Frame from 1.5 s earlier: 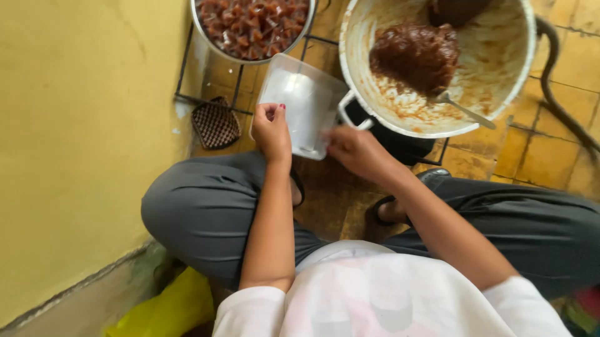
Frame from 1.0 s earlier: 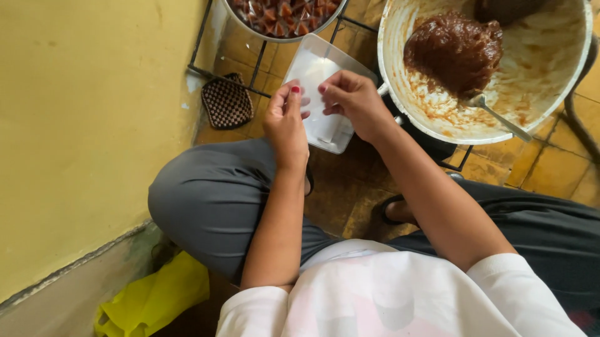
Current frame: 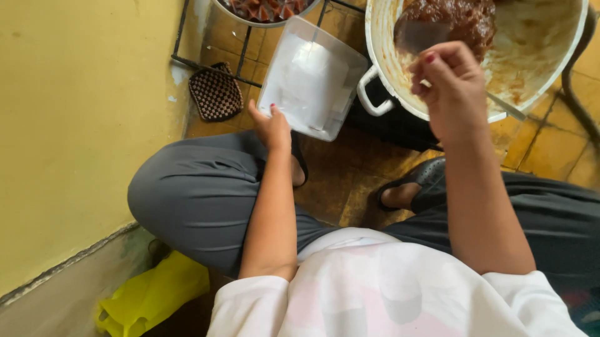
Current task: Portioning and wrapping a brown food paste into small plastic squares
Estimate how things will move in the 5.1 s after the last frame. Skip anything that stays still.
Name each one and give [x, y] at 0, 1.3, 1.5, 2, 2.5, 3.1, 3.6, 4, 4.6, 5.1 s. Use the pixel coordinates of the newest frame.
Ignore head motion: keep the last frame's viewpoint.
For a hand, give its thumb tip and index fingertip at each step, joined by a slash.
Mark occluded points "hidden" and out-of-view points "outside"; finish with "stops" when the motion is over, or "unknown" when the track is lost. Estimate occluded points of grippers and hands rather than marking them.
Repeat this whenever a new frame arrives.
clear plastic container of wrapping sheets: [310, 79] [313, 71] [313, 72] [317, 72] [296, 72] [303, 69] stops
small metal spoon: [500, 103] [500, 103] [500, 103] [500, 103] [500, 103] [500, 103] [500, 103] [500, 103] [476, 79] [482, 45]
small clear plastic wrapping square: [422, 38] [429, 57] [425, 61] [544, 61] hidden hidden [461, 60] [386, 111] [369, 120] [363, 120]
left hand: [272, 108]/[253, 100] [262, 95]/[261, 99] [266, 91]/[256, 100] [295, 89]/[280, 79] [253, 100]/[256, 97] [281, 120]/[277, 114] [360, 83]/[353, 67] [380, 111]/[368, 83] [366, 117]/[358, 134] [363, 111]/[357, 129]
right hand: [425, 60]/[431, 62] [435, 73]/[435, 74] [431, 76]/[431, 75] [535, 71]/[545, 71] [590, 68]/[597, 75] [562, 59]/[571, 69] [461, 84]/[463, 83] [498, 77]/[497, 71] [483, 97]/[475, 89] [489, 72]/[488, 52]

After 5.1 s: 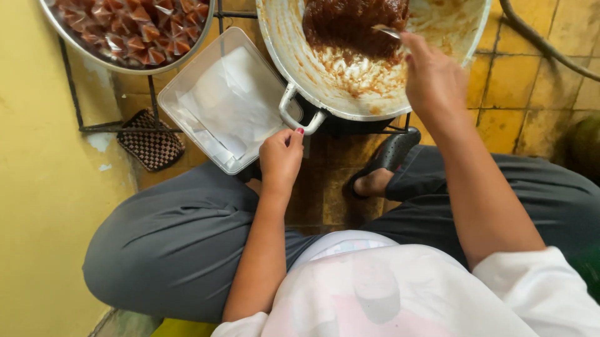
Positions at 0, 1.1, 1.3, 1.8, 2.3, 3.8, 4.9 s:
small metal spoon: [394, 35] [354, 47] [363, 39] [359, 46] [359, 38] [356, 67] [366, 73]
right hand: [412, 56]/[405, 33] [374, 74]/[359, 42] [377, 59]/[372, 37] [375, 57]/[368, 41] [388, 60]/[367, 32] [390, 76]/[366, 61] [393, 83]/[372, 67]

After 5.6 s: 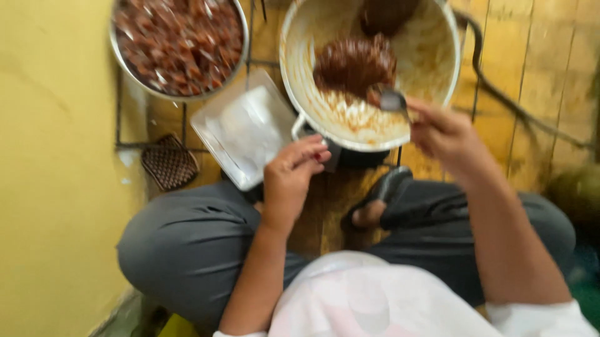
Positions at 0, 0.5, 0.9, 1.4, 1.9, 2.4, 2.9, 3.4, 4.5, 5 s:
small metal spoon: [403, 106] [402, 162] [409, 178] [412, 182] [415, 174] [479, 141] [413, 96] [392, 124] stops
small clear plastic wrapping square: [324, 155] [369, 163] [382, 172] [384, 178] [375, 169] [364, 160] [340, 143] [348, 142] [382, 175] [405, 192]
left hand: [317, 160]/[323, 145] [365, 169]/[359, 135] [384, 186]/[375, 145] [381, 192]/[379, 154] [372, 180]/[368, 148] [358, 171]/[349, 139] [334, 157]/[311, 122] [332, 153]/[325, 131] [370, 166]/[376, 159] [409, 211]/[406, 174]
right hand: [413, 130]/[407, 105] [413, 186]/[413, 164] [414, 189]/[418, 177] [416, 190]/[419, 181] [424, 180]/[416, 172] [486, 154]/[500, 141] [422, 107]/[415, 97] [392, 140]/[379, 134] [417, 178]/[392, 168] [429, 192]/[426, 169]

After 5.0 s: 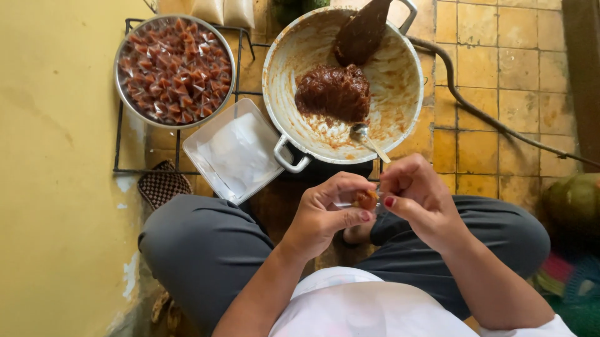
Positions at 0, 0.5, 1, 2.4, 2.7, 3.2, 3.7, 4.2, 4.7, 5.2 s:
small clear plastic wrapping square: [367, 198] [376, 202] [379, 223] [364, 205] [367, 222] [366, 214] [367, 197] [377, 195] [382, 206] [397, 220]
left hand: [372, 217]/[368, 183] [375, 214]/[370, 190] [375, 234]/[376, 206] [349, 203]/[355, 175] [356, 205]/[359, 202] [357, 194]/[361, 198] [349, 185]/[355, 180] [364, 196]/[368, 186] [368, 212]/[371, 202] [386, 231]/[384, 216]
right hand: [387, 197]/[382, 176] [391, 207]/[396, 206] [395, 222]/[375, 173] [375, 210]/[371, 199] [377, 210]/[373, 209] [377, 196]/[369, 202] [372, 201]/[370, 179] [395, 210]/[387, 189] [399, 219]/[393, 210] [417, 240]/[407, 223]

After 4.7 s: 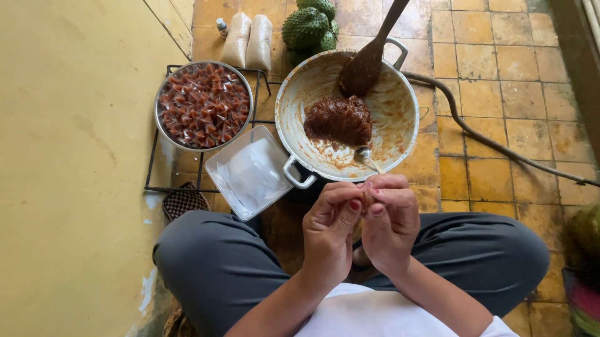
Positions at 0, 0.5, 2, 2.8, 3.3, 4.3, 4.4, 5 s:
small clear plastic wrapping square: [367, 198] [376, 207] [374, 207] [354, 194] [363, 194] [376, 209] [380, 215] [376, 216]
left hand: [355, 204]/[358, 196] [368, 217]/[367, 205] [370, 218]/[368, 209] [346, 189]/[347, 188] [353, 196]/[357, 188] [370, 217]/[370, 205] [375, 225]/[373, 213] [375, 226]/[373, 219]
right hand: [379, 207]/[375, 201] [390, 219]/[384, 208] [385, 214]/[379, 209] [365, 191]/[362, 186] [373, 188]/[371, 192] [385, 214]/[380, 209] [387, 220]/[384, 214] [385, 220]/[382, 219]

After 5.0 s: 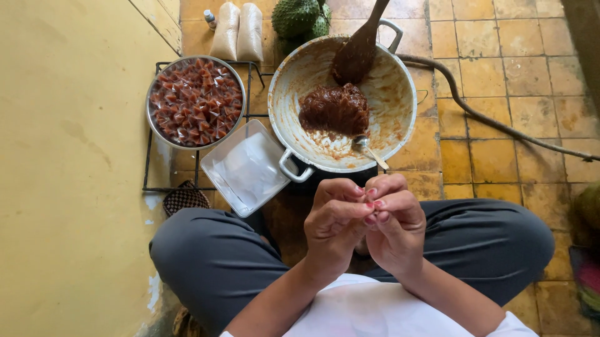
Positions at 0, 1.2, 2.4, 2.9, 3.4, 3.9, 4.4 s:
left hand: [370, 220]/[368, 213] [366, 212]/[364, 198] [229, 148]/[235, 147] [247, 172]/[245, 174] [235, 169]/[236, 169] [240, 164]/[236, 174] [237, 163]/[229, 155]
right hand: [381, 213]/[377, 212] [376, 211]/[374, 204] [361, 173]/[361, 164] [354, 183]/[352, 173] [350, 183]/[346, 175] [346, 187]/[343, 179] [353, 161]/[352, 153]

